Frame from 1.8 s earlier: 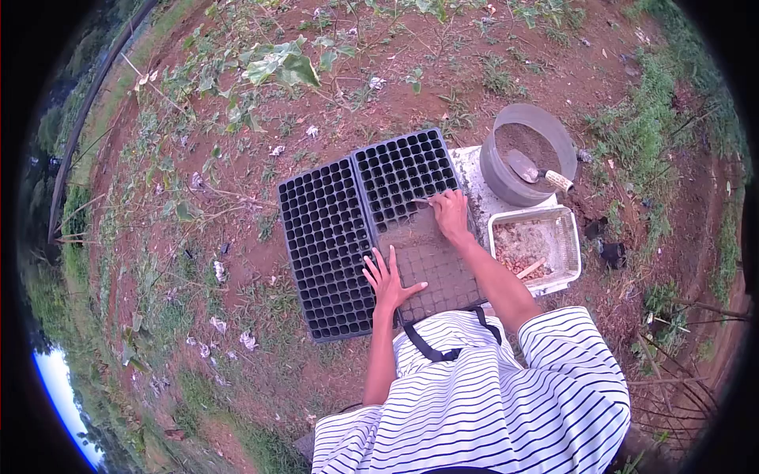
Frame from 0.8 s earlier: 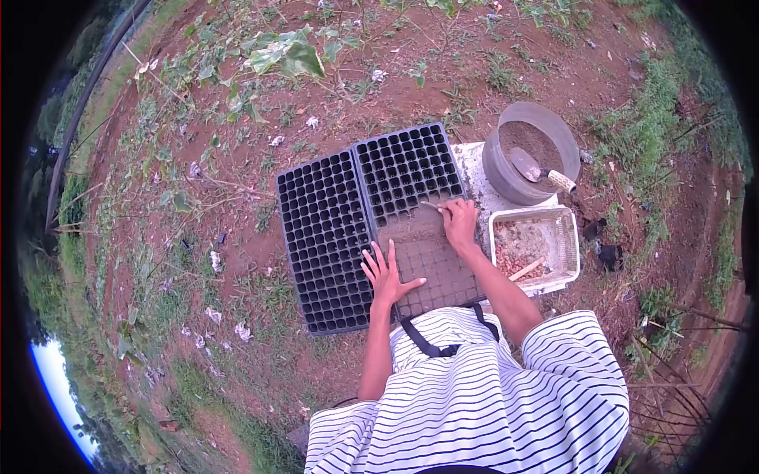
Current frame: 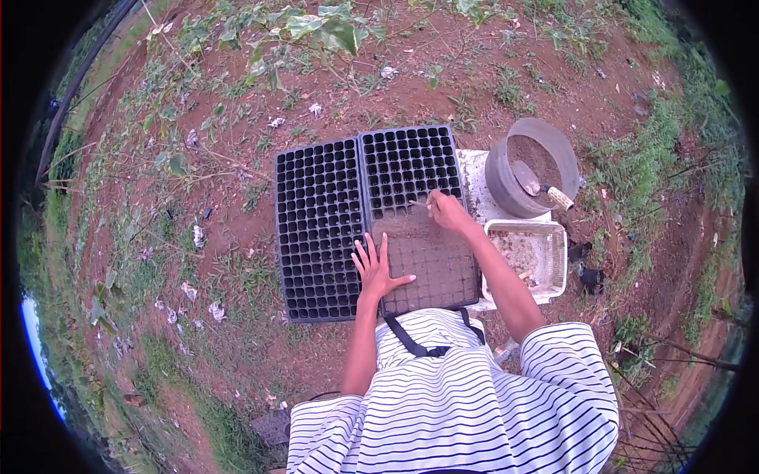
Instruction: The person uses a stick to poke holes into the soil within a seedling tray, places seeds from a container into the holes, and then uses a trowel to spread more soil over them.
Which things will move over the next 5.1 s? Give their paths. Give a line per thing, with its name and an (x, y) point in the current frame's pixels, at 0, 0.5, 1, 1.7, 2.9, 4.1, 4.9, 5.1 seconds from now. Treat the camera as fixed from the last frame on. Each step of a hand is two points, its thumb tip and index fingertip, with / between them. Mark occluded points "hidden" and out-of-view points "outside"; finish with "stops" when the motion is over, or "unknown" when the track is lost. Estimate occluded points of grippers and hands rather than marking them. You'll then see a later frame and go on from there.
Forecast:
thin gray-brown stick: (421, 204) (414, 200) (412, 209) (412, 208) (435, 203) (425, 224) (398, 231) (399, 228)
right hand: (430, 205)/(430, 201) (420, 200)/(420, 200) (416, 210)/(419, 207) (416, 209)/(419, 207) (436, 204)/(440, 203) (424, 227)/(428, 225) (394, 234)/(399, 235) (397, 232)/(402, 233)

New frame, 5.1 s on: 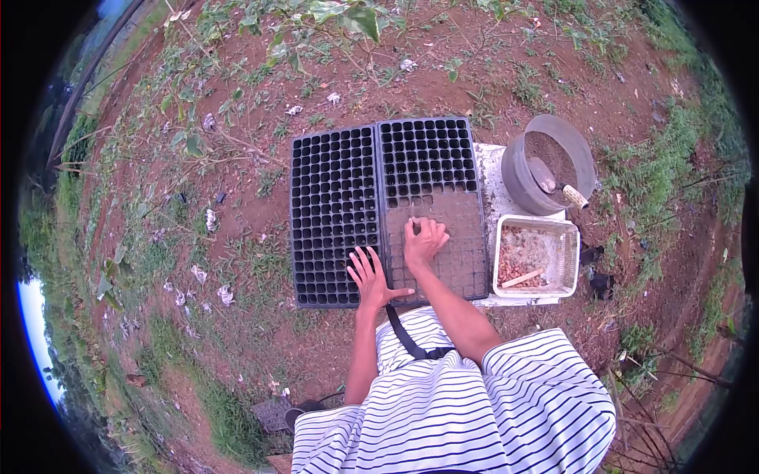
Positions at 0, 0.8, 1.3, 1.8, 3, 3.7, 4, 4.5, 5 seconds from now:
thin gray-brown stick: (413, 218) (414, 216) (400, 225) (434, 199) (441, 201) (454, 224) (449, 226) (461, 213) (457, 233)
right hand: (411, 221)/(416, 223) (413, 223)/(416, 223) (402, 232)/(407, 230) (440, 200)/(440, 198) (445, 205)/(443, 203) (451, 229)/(455, 229) (450, 231)/(454, 232) (461, 218)/(464, 217) (454, 239)/(458, 239)

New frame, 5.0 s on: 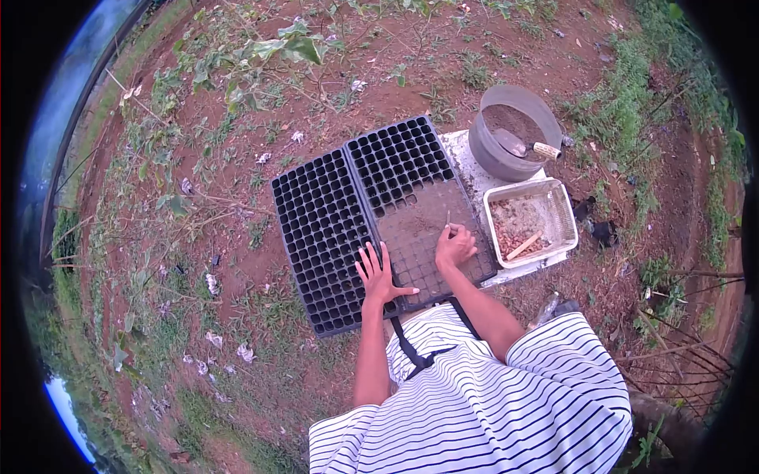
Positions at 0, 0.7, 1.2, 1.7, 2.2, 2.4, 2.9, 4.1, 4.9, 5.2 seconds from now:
thin gray-brown stick: (448, 223) (431, 218) (420, 228) (408, 234) (405, 224) (411, 238) (418, 245) (434, 230) stops
right hand: (447, 229)/(451, 228) (434, 221)/(435, 220) (427, 230)/(425, 227) (413, 238)/(415, 235) (408, 231)/(412, 228) (416, 244)/(416, 239) (426, 248)/(421, 244) (459, 226)/(456, 220) (504, 231)/(503, 221) (502, 229)/(502, 223)

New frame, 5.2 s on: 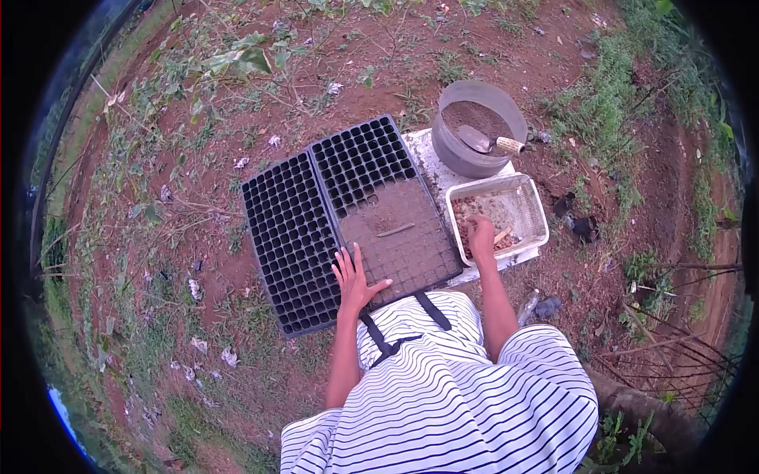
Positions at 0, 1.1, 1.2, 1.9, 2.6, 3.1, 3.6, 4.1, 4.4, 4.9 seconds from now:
pinch of small seeds: (472, 220) (402, 264) (400, 263) (380, 271) (380, 272) (375, 257) (376, 235) hidden hidden hidden
left hand: (392, 283)/(353, 246) (400, 270)/(397, 267) (396, 268)/(395, 263) (378, 274)/(381, 271) (378, 274)/(382, 273) (373, 263)/(374, 261) (371, 248)/(370, 244) (392, 274)/(355, 245) unknown
right hand: (468, 227)/(468, 221) (405, 265)/(403, 261) (404, 261)/(401, 258) (372, 205)/(373, 203) (372, 170)/(375, 168) (375, 258)/(369, 252) (377, 236)/(377, 233) (374, 196)/(376, 194) stops

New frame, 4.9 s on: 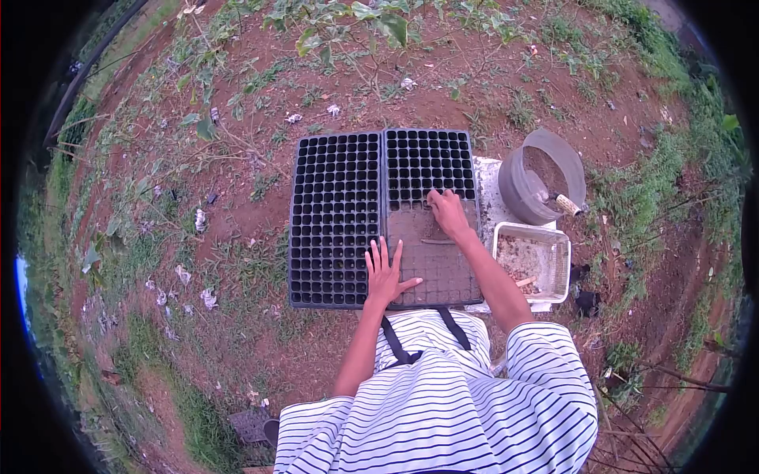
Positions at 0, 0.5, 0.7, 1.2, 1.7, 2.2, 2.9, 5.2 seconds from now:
thin gray-brown stick: (439, 242) (439, 242) (438, 242) (433, 223) (428, 217) (429, 205) (437, 198) (432, 209)
right hand: (434, 204)/(432, 200) (443, 218)/(443, 214) (445, 245)/(447, 241) (444, 226)/(444, 222) (442, 217)/(440, 215) (440, 205)/(437, 204) (443, 203)/(444, 201) (442, 212)/(443, 212)

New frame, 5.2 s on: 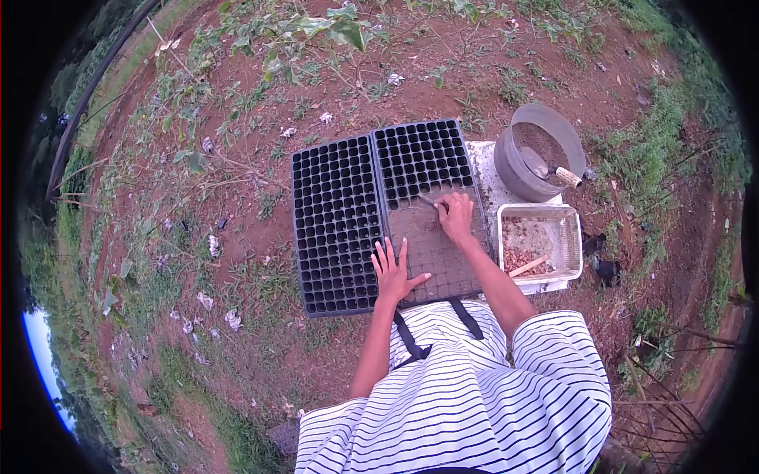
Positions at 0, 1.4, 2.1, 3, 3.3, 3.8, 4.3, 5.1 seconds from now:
thin gray-brown stick: (432, 203) (426, 191) (422, 195) (433, 194) (447, 216) stops
right hand: (442, 204)/(442, 203) (431, 192)/(432, 186) (423, 195)/(427, 192) (437, 196)/(439, 193) (462, 224)/(463, 220) (530, 242)/(532, 236) (521, 234)/(525, 232) (441, 264)/(439, 261)

